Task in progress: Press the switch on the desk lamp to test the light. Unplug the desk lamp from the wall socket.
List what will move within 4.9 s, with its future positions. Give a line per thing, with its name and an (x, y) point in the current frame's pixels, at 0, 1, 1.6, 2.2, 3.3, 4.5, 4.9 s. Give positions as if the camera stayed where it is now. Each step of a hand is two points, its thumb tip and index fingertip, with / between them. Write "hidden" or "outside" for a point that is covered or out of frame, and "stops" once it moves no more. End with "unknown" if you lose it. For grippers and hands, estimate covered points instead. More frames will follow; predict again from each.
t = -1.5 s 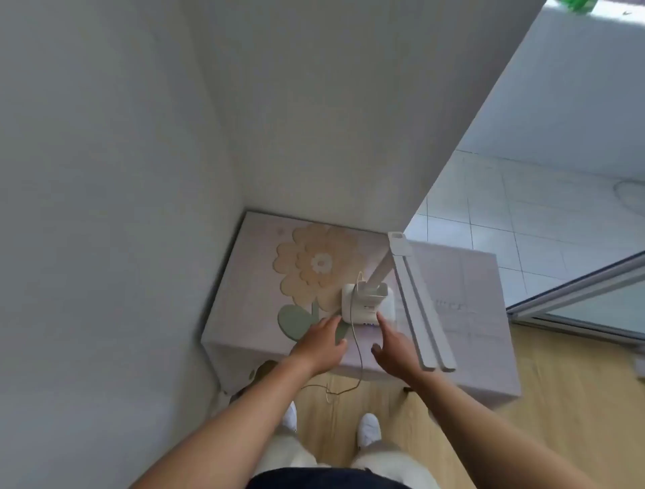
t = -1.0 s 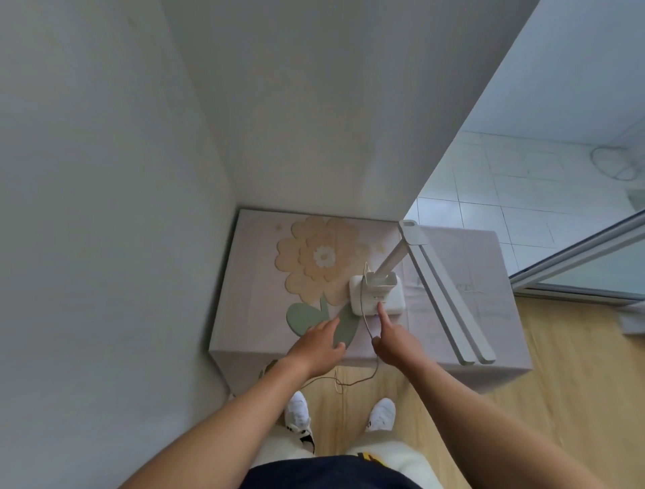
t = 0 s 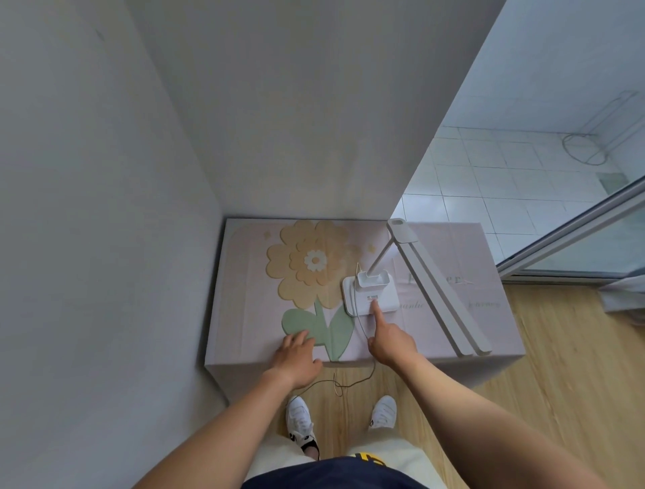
left hand: (318, 357)/(311, 335) (315, 362)/(312, 336) (314, 363)/(312, 338) (315, 363)/(312, 336) (314, 365)/(313, 336) (291, 336)/(283, 323) (286, 423)/(272, 412)
right hand: (375, 339)/(378, 296) (370, 337)/(377, 291) (370, 340)/(377, 299) (373, 339)/(380, 298) (377, 338)/(378, 297) (322, 319)/(319, 298) (309, 386)/(295, 362)

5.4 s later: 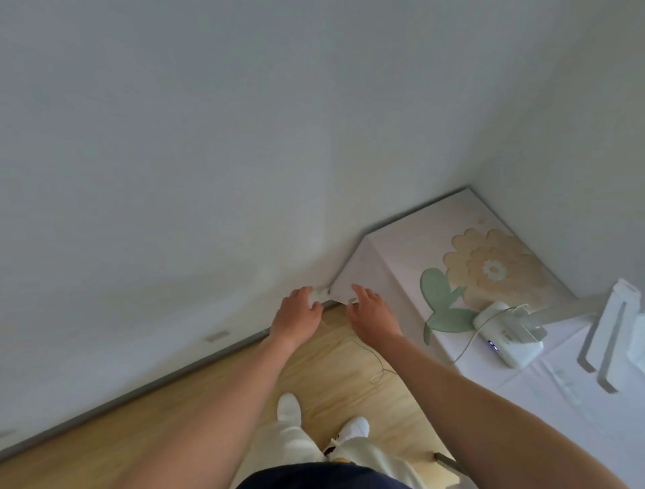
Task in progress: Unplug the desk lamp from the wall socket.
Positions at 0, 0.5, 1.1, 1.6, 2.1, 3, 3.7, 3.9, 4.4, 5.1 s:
white power cord with plug adapter: (382, 369) (382, 369) (382, 369) (382, 369) (318, 299) (323, 306) (334, 264) (341, 257) (414, 241) (425, 273)
left hand: (317, 300)/(311, 286) (307, 312)/(303, 295) (314, 313)/(307, 299) (306, 299)/(304, 303) (314, 295)/(315, 304) (320, 301)/(320, 307) (334, 254)/(333, 264) (341, 248)/(339, 258) (396, 294)/(389, 299) (376, 207)/(387, 214)
right hand: (351, 303)/(355, 285) (332, 317)/(339, 299) (328, 315)/(332, 299) (322, 296)/(325, 294) (316, 293)/(318, 298) (323, 299)/(323, 309) (336, 254)/(335, 264) (343, 247)/(341, 256) (425, 230)/(418, 232) (422, 263)/(419, 254)

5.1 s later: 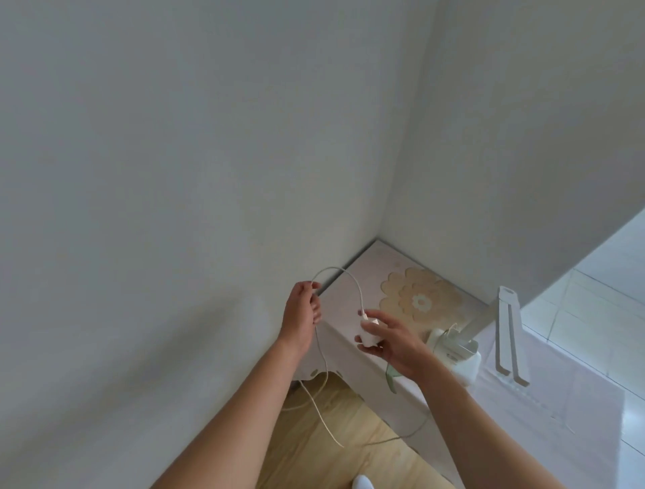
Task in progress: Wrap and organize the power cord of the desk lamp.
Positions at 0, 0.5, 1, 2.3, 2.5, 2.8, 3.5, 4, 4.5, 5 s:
white power cord with plug adapter: (368, 329) (356, 327) (344, 338) (376, 295) (371, 296) (365, 309) (342, 311) (366, 298) (432, 290) (423, 362)
left hand: (307, 288)/(319, 291) (317, 289)/(323, 287) (325, 288)/(330, 286) (305, 310)/(319, 320) (315, 287)/(328, 292) (328, 284)/(341, 282) (327, 273)/(333, 266) (336, 283)/(361, 286) (333, 325)/(348, 337) (374, 301)/(385, 293)
right hand: (361, 325)/(356, 316) (340, 325)/(335, 317) (326, 328)/(328, 331) (358, 277)/(363, 284) (354, 293)/(355, 289) (348, 298)/(351, 296) (327, 308)/(324, 311) (348, 283)/(349, 291) (414, 273)/(420, 280) (410, 354)/(404, 349)

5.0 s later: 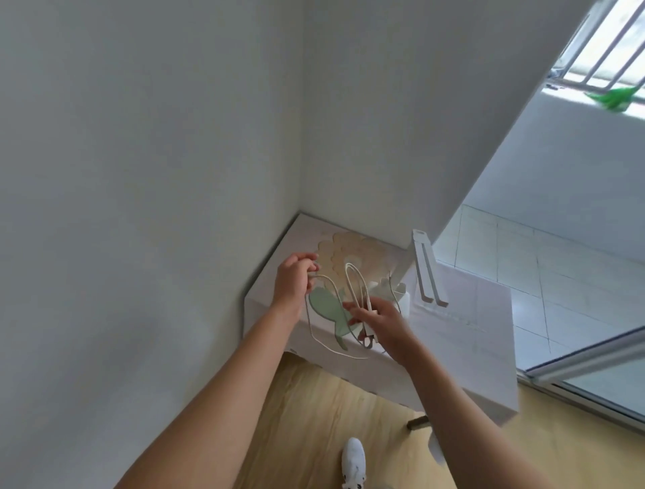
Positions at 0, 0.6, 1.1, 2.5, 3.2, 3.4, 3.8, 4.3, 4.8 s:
white power cord with plug adapter: (363, 315) (358, 313) (369, 300) (448, 356) (439, 354) (459, 354) (401, 330) (373, 305) (356, 287)
left hand: (308, 272)/(317, 262) (332, 277)/(338, 268) (381, 376)/(390, 373) (411, 339)/(420, 341) unknown
right hand: (351, 311)/(345, 308) (346, 320)/(347, 325) (360, 295)/(363, 302) (453, 373)/(452, 372) (452, 370)/(453, 370) (448, 356)/(449, 358) (406, 321)/(404, 319) (375, 296)/(372, 298) (354, 275)/(351, 278)

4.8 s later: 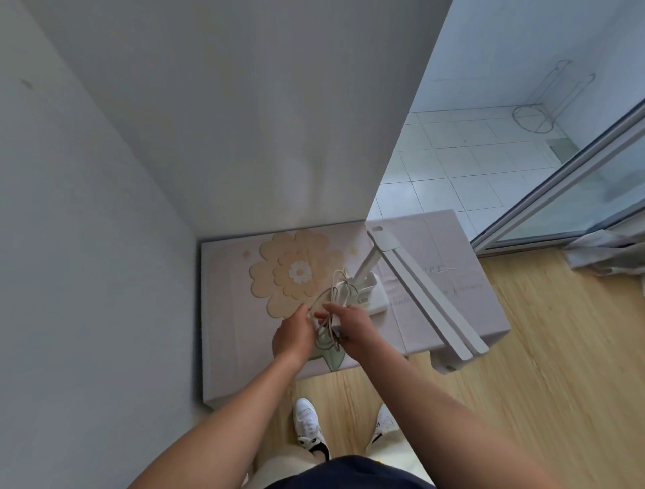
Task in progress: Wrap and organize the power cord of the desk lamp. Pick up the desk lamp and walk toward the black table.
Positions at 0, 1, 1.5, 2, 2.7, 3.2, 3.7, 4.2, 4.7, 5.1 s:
white desk lamp: (367, 266) (367, 266) (370, 262) (374, 254) (388, 187) (382, 203) (427, 221) (565, 278) outside outside
white power cord with plug adapter: (333, 318) (333, 296) (322, 290) (322, 291) (326, 271) (334, 286) (369, 301) (471, 342) (627, 458) outside
left hand: (306, 312)/(313, 304) (338, 278)/(338, 291) (335, 270)/(330, 275) (331, 275)/(327, 280) (336, 248)/(342, 254) (349, 258)/(349, 264) (386, 277)/(387, 280) (495, 325)/(492, 337) outside outside
right hand: (324, 308)/(320, 311) (318, 302)/(325, 294) (358, 258)/(359, 263) (360, 256)/(366, 268) (369, 200)/(376, 200) (366, 217)/(378, 219) (414, 236)/(425, 240) (554, 297)/(574, 303) outside outside

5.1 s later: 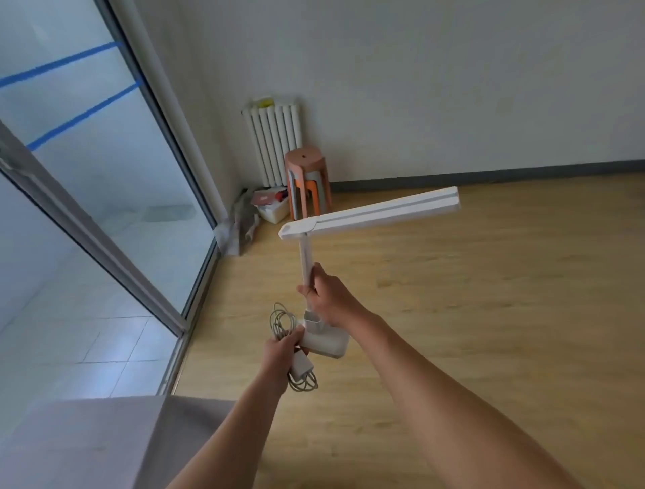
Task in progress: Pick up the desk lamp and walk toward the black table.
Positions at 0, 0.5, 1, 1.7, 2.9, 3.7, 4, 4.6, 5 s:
white desk lamp: (306, 268) (430, 260) (480, 263) (608, 328) outside outside outside outside outside
white power cord with plug adapter: (299, 359) (388, 341) (414, 331) (486, 377) outside outside outside outside outside
left hand: (303, 330)/(303, 337) (399, 318)/(396, 323) (433, 312)/(428, 320) (516, 364)/(509, 370) outside outside outside outside outside
right hand: (298, 285)/(310, 283) (417, 272)/(428, 271) (461, 269)/(474, 273) (574, 332)/(593, 343) outside outside outside outside outside

